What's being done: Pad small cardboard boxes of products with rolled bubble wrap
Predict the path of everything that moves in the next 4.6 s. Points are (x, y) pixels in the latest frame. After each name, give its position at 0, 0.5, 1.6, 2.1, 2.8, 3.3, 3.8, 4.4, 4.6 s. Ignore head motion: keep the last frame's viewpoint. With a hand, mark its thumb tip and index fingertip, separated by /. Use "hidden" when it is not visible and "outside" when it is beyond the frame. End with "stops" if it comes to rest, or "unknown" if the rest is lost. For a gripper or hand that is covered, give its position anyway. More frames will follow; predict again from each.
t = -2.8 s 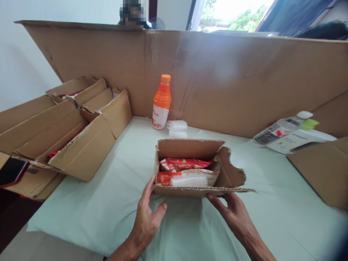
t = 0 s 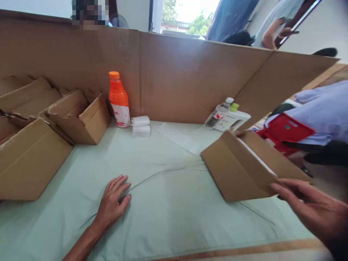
cardboard box with white product carton: (247, 167) (190, 195) (173, 144) (170, 143) (163, 139) (154, 129) (154, 129) (151, 127) (145, 124)
bubble wrap roll: (140, 121) (140, 121) (140, 120) (115, 152) (103, 177) (113, 179) (124, 183) (139, 190) (139, 190)
left hand: (127, 192)/(131, 184) (146, 216)/(140, 186) (137, 124)/(137, 124) (105, 169)/(113, 169) (139, 157)/(134, 141) (96, 167)/(96, 159) (103, 166)/(106, 166) (129, 140)/(128, 134) (124, 143)/(124, 139)
right hand: (272, 193)/(273, 189) (221, 243)/(220, 223) (177, 165)/(181, 165) (177, 164)/(180, 163) (172, 159)/(175, 158) (162, 165)/(162, 161) (135, 195)/(135, 181) (161, 141)/(164, 137) (159, 150)/(161, 144)

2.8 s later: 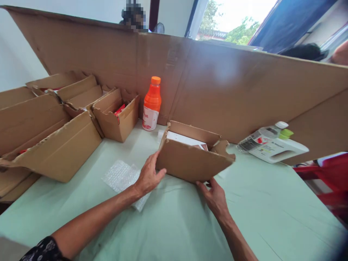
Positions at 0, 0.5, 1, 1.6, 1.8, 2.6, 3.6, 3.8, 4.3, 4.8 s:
cardboard box with white product carton: (191, 154) (182, 141) (182, 141) (180, 139) (176, 135) stops
bubble wrap roll: (125, 181) (133, 185) (142, 191) (156, 204) (156, 204) (152, 203) (152, 200) (144, 206) (138, 217) (136, 223)
left hand: (162, 169)/(160, 150) (120, 168)/(120, 159) (125, 168)/(128, 168) (153, 147)/(153, 140) (148, 149)/(148, 144) (134, 196)/(142, 190) (124, 237)/(137, 218) (124, 234)/(134, 218) (121, 248)/(132, 232) (121, 244)/(130, 225)
right hand: (197, 179)/(200, 179) (186, 184)/(184, 178) (156, 212)/(156, 194) (188, 156)/(189, 151) (184, 165)/(185, 159) (149, 247)/(148, 246) (145, 241)/(139, 234) (149, 243)/(147, 232) (144, 250)/(138, 238) (142, 246)/(138, 233)

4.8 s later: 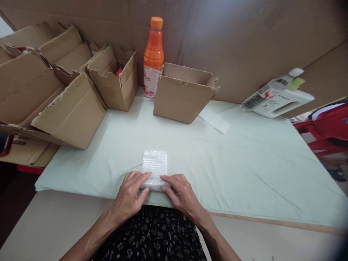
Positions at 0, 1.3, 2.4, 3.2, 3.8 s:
cardboard box with white product carton: (183, 93) (183, 93) (183, 129) (191, 128) (95, 123)
bubble wrap roll: (155, 173) (188, 156) (204, 122) (221, 114) (102, 92)
left hand: (147, 185)/(151, 173) (174, 102)/(182, 84) (166, 153)/(175, 158) (167, 141)/(159, 129) (104, 159)/(87, 153)
right hand: (164, 185)/(159, 178) (191, 159)/(187, 159) (194, 115)/(197, 118) (207, 145)/(210, 140) (129, 125)/(128, 115)

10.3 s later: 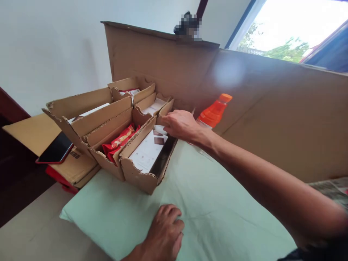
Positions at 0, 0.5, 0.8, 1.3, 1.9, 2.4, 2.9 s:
bubble wrap roll: hidden hidden (181, 122) (204, 128) (238, 137) (249, 156) (249, 156)
bubble wrap roll: (161, 128) (169, 120) (241, 139) (248, 154) (256, 172) stops
left hand: (179, 237)/(182, 233) (177, 229)/(184, 229) (176, 227)/(182, 228) (179, 220)/(184, 223) (129, 152)/(136, 144) unknown
right hand: (171, 127)/(170, 128) (185, 115)/(183, 117) (252, 125)/(257, 130) unknown

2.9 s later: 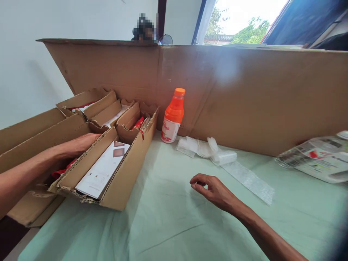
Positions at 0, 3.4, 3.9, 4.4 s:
bubble wrap roll: hidden (186, 147) (189, 147) (221, 157)
right hand: (192, 183)/(191, 187) (192, 154)/(196, 146) (190, 157)/(193, 148) (209, 154)/(214, 146)

